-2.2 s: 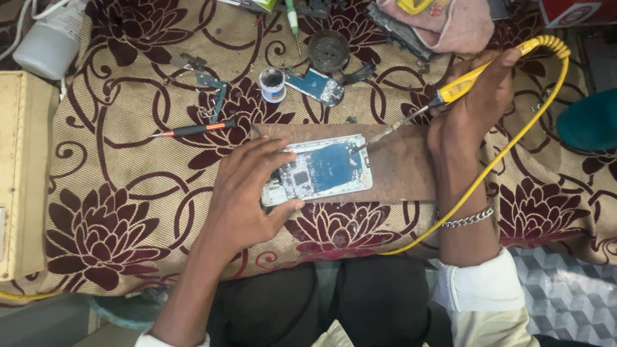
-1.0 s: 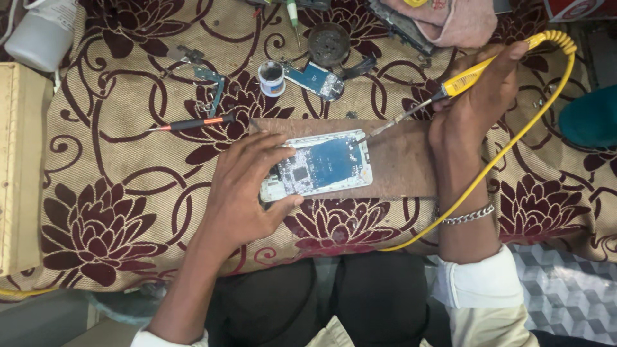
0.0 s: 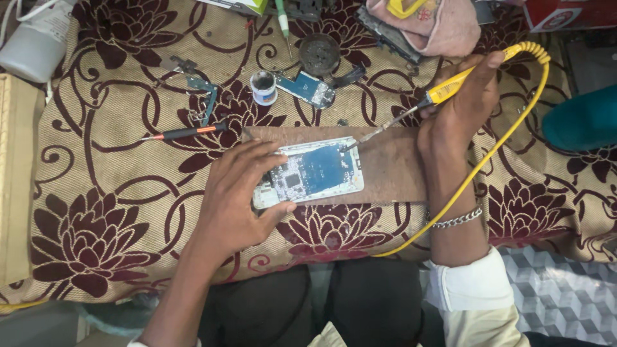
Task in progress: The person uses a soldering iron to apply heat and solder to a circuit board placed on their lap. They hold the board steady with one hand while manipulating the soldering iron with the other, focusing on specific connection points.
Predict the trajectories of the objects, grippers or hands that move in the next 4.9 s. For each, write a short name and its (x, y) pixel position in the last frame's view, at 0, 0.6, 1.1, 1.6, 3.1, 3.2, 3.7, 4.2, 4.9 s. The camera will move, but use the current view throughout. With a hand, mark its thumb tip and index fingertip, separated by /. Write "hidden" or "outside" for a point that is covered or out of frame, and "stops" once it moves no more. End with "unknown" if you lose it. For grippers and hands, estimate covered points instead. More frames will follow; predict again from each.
right hand: (503, 59)/(462, 69) (498, 53)/(460, 65) (492, 52)/(453, 69) (493, 51)/(456, 67) (505, 58)/(464, 66) (506, 58)/(465, 66) (505, 57)/(462, 66) (504, 59)/(462, 66) (505, 67)/(463, 72)

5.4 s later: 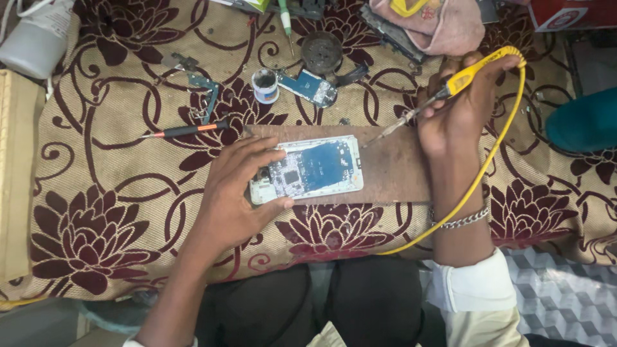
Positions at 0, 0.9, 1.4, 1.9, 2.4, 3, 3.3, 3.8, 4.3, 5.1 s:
right hand: (525, 55)/(467, 63) (515, 79)/(474, 73) (512, 76)/(472, 73) (525, 68)/(477, 74) (515, 68)/(473, 72) (523, 65)/(474, 72) (515, 68)/(471, 67) (510, 72)/(470, 71) (509, 70)/(468, 71) (511, 74)/(474, 70)

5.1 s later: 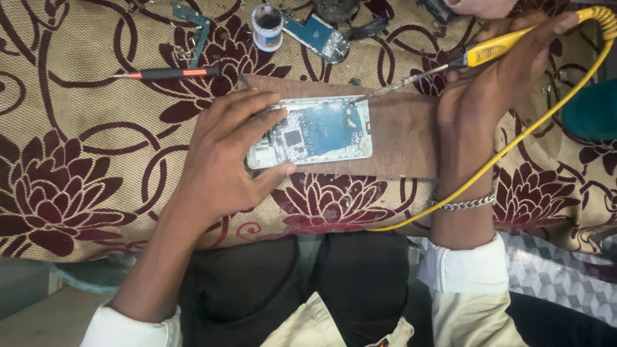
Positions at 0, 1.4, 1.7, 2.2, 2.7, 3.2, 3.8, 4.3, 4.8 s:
right hand: (560, 41)/(512, 32) (556, 40)/(509, 37) (571, 30)/(516, 28) (559, 37)/(511, 30) (560, 36)/(508, 38) (557, 31)/(505, 24) (551, 29)/(498, 34) (544, 24)/(498, 31) (557, 23)/(504, 41)

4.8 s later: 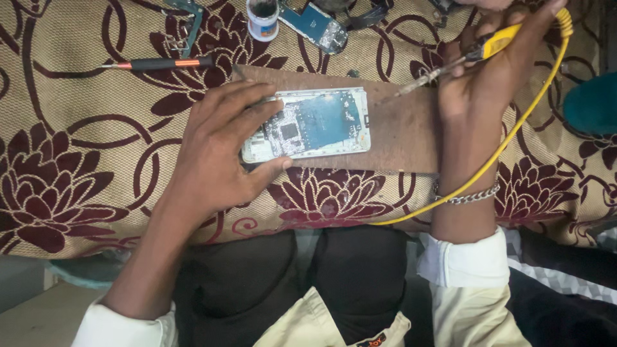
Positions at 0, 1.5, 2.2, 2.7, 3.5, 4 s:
yellow soldering iron: (494, 45) (483, 45) stops
right hand: (559, 12)/(505, 31) (550, 25)/(504, 22) (556, 26)/(507, 26) (555, 31)/(512, 25) (543, 33)/(499, 23) (541, 35)/(499, 27)

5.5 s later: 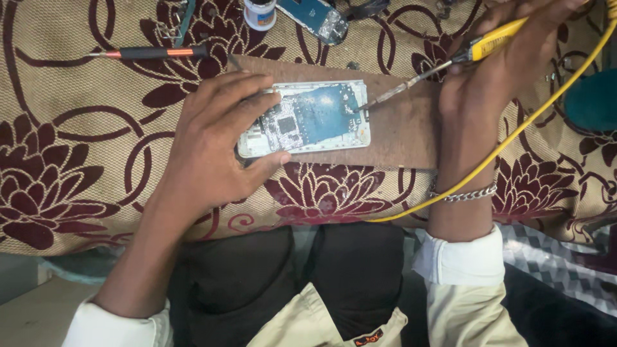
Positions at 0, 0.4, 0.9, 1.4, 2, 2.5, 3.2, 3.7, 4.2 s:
right hand: (567, 19)/(518, 21) (564, 18)/(519, 21) (561, 19)/(517, 18) (556, 24)/(512, 22) (564, 16)/(510, 23) (559, 18)/(503, 20) (557, 22)/(507, 12) (560, 22)/(509, 18) (567, 18)/(511, 19)

